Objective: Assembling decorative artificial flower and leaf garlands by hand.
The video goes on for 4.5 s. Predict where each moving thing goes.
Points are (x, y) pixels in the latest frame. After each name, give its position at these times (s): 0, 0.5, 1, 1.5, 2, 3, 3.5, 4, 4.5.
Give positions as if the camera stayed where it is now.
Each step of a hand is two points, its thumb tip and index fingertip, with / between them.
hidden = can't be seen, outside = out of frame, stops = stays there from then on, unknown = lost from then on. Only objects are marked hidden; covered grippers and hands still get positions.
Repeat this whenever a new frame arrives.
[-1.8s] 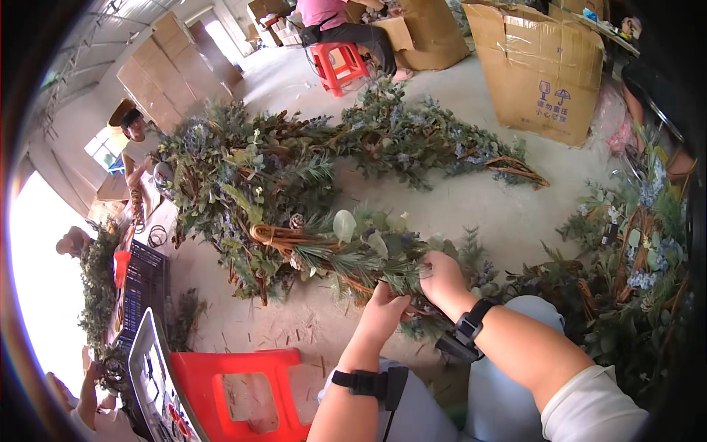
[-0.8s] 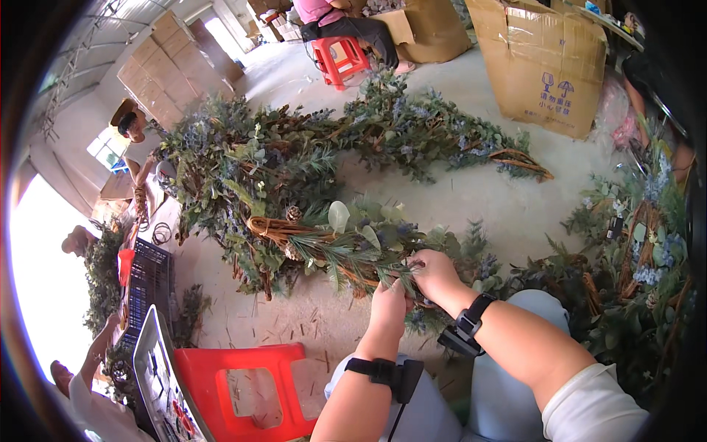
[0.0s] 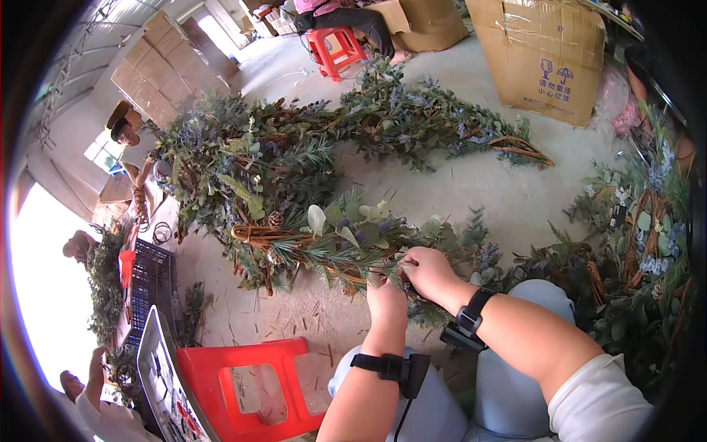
leafy vine garland with pine cones: (365, 250) (369, 246) (364, 251) (366, 253) (365, 255) (394, 240) (387, 240) stops
left hand: (395, 269)/(391, 261) (395, 267)/(396, 267) (388, 272)/(389, 272) (392, 276)/(393, 273) (392, 281)/(395, 284) (412, 253)/(417, 256) (409, 257)/(416, 260) stops
right hand: (404, 265)/(404, 265) (407, 262)/(405, 264) (404, 265)/(402, 262) (403, 268)/(402, 267) (407, 270)/(403, 267) (435, 249)/(433, 250) (426, 255)/(419, 251) (424, 255)/(421, 255) (428, 255)/(423, 256)

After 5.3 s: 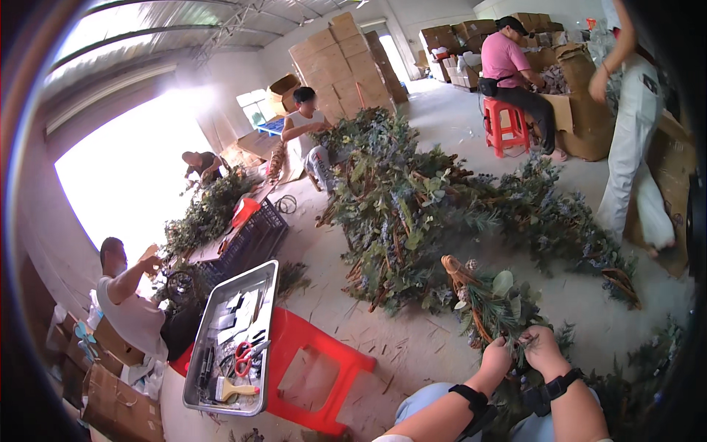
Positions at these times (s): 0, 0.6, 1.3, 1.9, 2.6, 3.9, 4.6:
leafy vine garland with pine cones: (503, 320) (504, 322) (490, 322) stops
left hand: (508, 339)/(511, 344) (512, 347)/(515, 344) (498, 349)/(501, 345) (498, 348)/(497, 343) (496, 349)/(498, 348) (495, 350)/(499, 348) (489, 347)/(492, 342)
right hand: (524, 343)/(523, 342) (523, 346)/(525, 347) (513, 346)/(511, 343) stops

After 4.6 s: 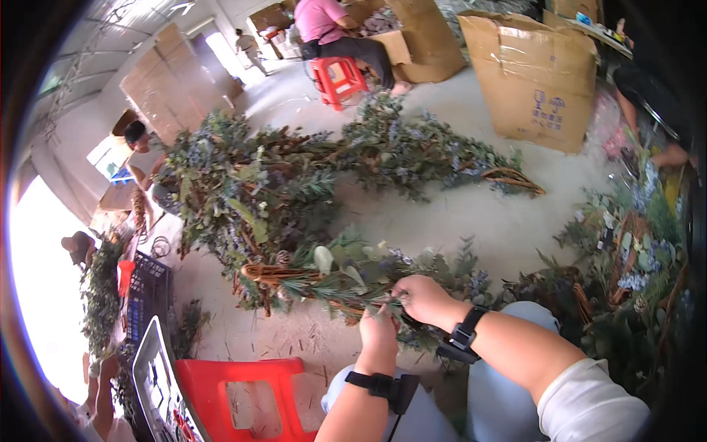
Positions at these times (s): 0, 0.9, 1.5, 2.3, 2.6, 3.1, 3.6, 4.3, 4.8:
leafy vine garland with pine cones: (365, 285) (366, 285) (367, 283) (366, 285) (355, 287) (376, 288) (381, 278) (380, 269) (378, 264)
left hand: (384, 305)/(384, 299) (372, 307)/(378, 306) (376, 306)/(377, 306) (379, 306)/(378, 306) (365, 317)/(372, 314) (397, 304)/(397, 303) (405, 292)/(407, 300) (401, 285)/(405, 287) (398, 281)/(403, 281)
right hand: (404, 300)/(397, 295) (398, 308)/(393, 304) (395, 303)/(394, 303) (395, 309)/(396, 308) (395, 312)/(395, 314) (409, 299)/(412, 301) (417, 291)/(417, 292) (416, 286)/(418, 284) (412, 280)/(410, 276)

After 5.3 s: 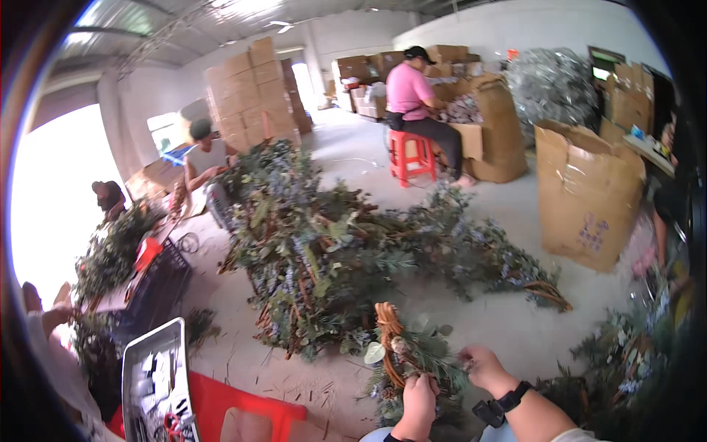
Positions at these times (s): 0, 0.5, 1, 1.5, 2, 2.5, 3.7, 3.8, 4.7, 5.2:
leafy vine garland with pine cones: (418, 365) (423, 361) (433, 360) (435, 364) (445, 359) (450, 354) (460, 351) (460, 350) (473, 344) (487, 350)
left hand: (425, 372)/(432, 376) (442, 377)/(440, 375) (455, 393)/(450, 379) (412, 355)/(411, 345) (421, 361)/(423, 349) (427, 362)/(428, 349) (438, 354)/(438, 340) (441, 353)/(440, 339) (455, 360)/(455, 346) (456, 364)/(464, 350)
right hand: (462, 363)/(460, 359) (455, 373)/(461, 353) (443, 359)/(457, 341) (445, 369)/(457, 354) (456, 364)/(464, 351) (460, 362)/(463, 346) (465, 356)/(469, 342) (465, 355)/(469, 342) (494, 350)/(495, 335) (509, 344)/(514, 325)

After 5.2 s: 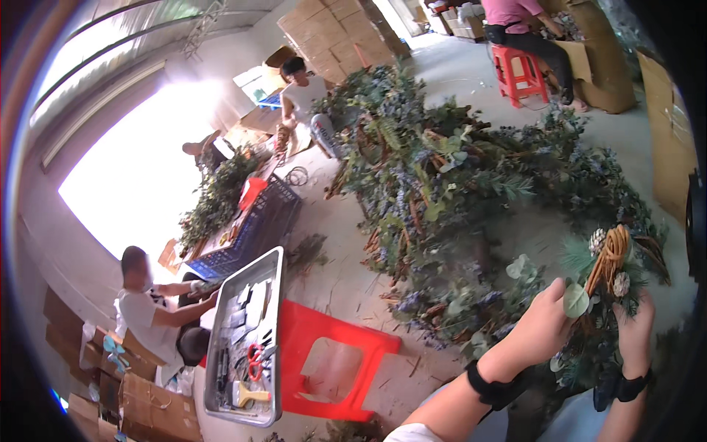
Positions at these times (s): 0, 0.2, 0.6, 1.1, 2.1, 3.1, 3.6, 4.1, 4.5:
leafy vine garland with pine cones: (599, 307) (613, 311) (583, 308) (590, 314) (583, 306) (577, 313) (585, 308) (590, 309) (588, 294)
left hand: (566, 317)/(578, 302) (575, 332)/(593, 314) (567, 308)/(567, 299) (563, 332)/(563, 318) (553, 307)/(551, 293) (548, 324)/(544, 331) (555, 319)/(559, 328) (574, 342)/(586, 332) (585, 331)/(597, 327)
right hand: (619, 306)/(628, 283) (629, 314)/(640, 289) (598, 307)/(605, 289) (605, 304)/(612, 284) (598, 299)/(607, 282) (589, 304)/(598, 288) (594, 300)/(602, 281) (596, 301)/(604, 283) (595, 295)/(599, 282)

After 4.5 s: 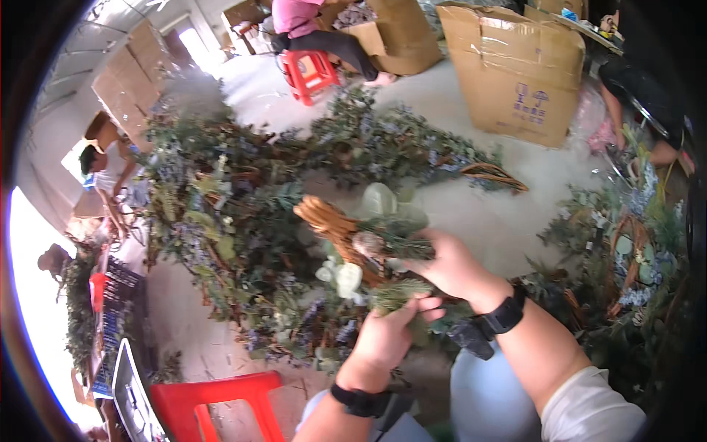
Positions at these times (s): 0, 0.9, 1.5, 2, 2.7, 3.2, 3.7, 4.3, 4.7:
leafy vine garland with pine cones: (398, 265) (375, 270) (351, 290) (353, 310) (345, 311) (350, 323) (350, 334) (383, 347) (394, 357)
left hand: (415, 302)/(430, 291) (390, 298)/(388, 288) (351, 287)/(331, 280) (336, 323)/(323, 309) (282, 330)/(293, 295) (326, 321)/(317, 302) (337, 338)/(328, 309) (382, 343)/(358, 325) (403, 360)/(372, 333)
right hand: (406, 263)/(408, 247) (401, 282)/(397, 260) (382, 313)/(371, 280) (424, 302)/(419, 296) (366, 361)/(349, 341) (387, 293)/(381, 289) (376, 323)/(367, 310) (405, 333)/(406, 331) (426, 329)/(425, 324)

